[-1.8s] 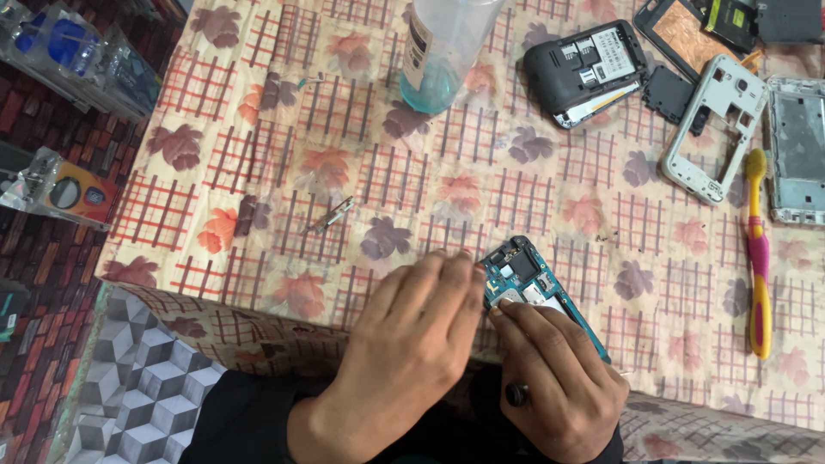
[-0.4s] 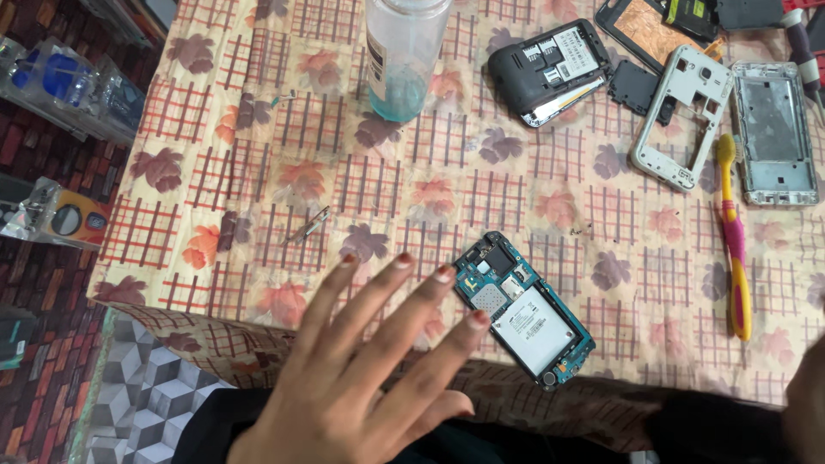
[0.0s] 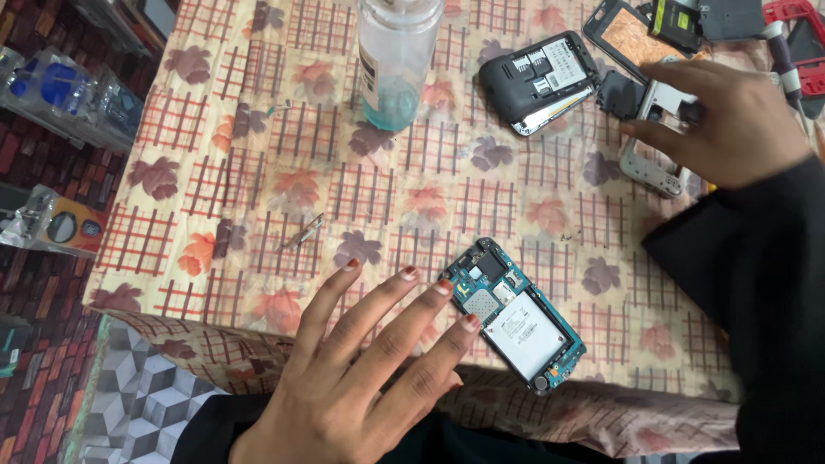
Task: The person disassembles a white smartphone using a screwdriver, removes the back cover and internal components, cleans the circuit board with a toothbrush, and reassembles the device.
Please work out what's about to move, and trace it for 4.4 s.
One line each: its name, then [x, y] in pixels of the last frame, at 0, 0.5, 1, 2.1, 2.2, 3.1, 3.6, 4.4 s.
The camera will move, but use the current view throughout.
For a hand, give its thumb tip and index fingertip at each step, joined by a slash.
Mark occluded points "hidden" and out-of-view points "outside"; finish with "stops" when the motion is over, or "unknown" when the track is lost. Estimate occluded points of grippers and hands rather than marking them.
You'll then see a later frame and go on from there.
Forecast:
smartphone body with teal circuit board: [513, 314] [513, 314] [514, 324] [522, 297] stops
white phone back frame: [660, 131] [655, 134] [670, 138] [649, 155] [651, 153] [637, 210] [597, 228] [605, 286]
small dark screwdriver: [691, 113] [663, 102] [717, 166] [701, 167] [693, 175] [709, 241] [657, 255] [659, 282]
left hand: [456, 377]/[465, 329] [450, 355]/[462, 313] [505, 385]/[511, 321] [522, 348]/[497, 293] [520, 346]/[500, 290] [517, 361]/[529, 253] [510, 354]/[521, 250] [504, 353]/[516, 255]
right hand: [635, 130]/[648, 68] [629, 120]/[609, 59] [683, 173]/[682, 119] [641, 175]/[711, 109] [631, 186]/[712, 104] [667, 279]/[663, 152] [632, 299]/[618, 175] [650, 343]/[596, 204]

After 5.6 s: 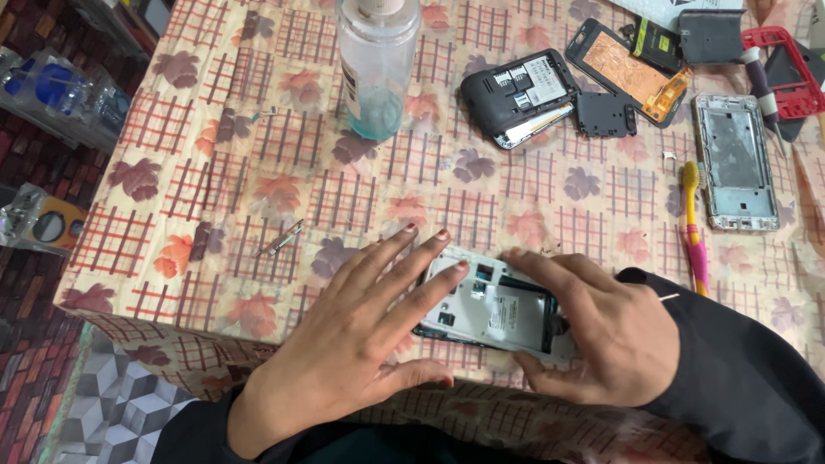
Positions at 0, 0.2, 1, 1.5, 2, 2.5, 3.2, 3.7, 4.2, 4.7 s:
smartphone body with teal circuit board: [495, 313] [498, 312] [492, 302] [506, 303] [506, 305] [505, 281] [513, 284] [491, 309] [494, 308] [475, 306]
white phone back frame: [495, 303] [491, 308] [489, 297] [505, 293] [505, 297] [505, 271] [513, 280] [486, 309] [489, 308] [470, 306]
small dark screwdriver: [664, 298] [663, 296] [658, 292] [645, 285] [634, 278] [624, 273] [603, 280] [688, 214] [582, 242] [585, 295]
left hand: [450, 377]/[456, 267] [443, 373]/[449, 281] [446, 310]/[451, 287] [461, 318]/[441, 303] [454, 314]/[437, 296] [439, 298]/[430, 274] [435, 305]/[443, 274] [421, 344]/[463, 307] [441, 359]/[457, 296] [419, 354]/[436, 296]
right hand: [524, 354]/[532, 252] [526, 363]/[523, 263] [541, 342]/[511, 302] [571, 300]/[553, 272] [575, 298]/[557, 279] [586, 268]/[563, 254] [567, 291]/[565, 269] [657, 217]/[625, 190] [582, 252]/[565, 227] [581, 312]/[563, 296]

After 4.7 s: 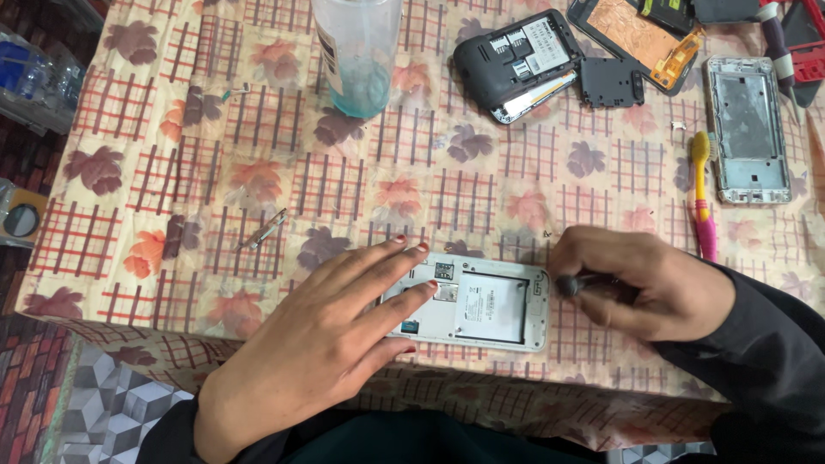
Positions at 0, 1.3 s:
small dark screwdriver: [586, 284] [685, 260]
left hand: [410, 353]/[427, 291] [518, 399]/[535, 334]
right hand: [582, 302]/[563, 286] [679, 274]/[642, 254]

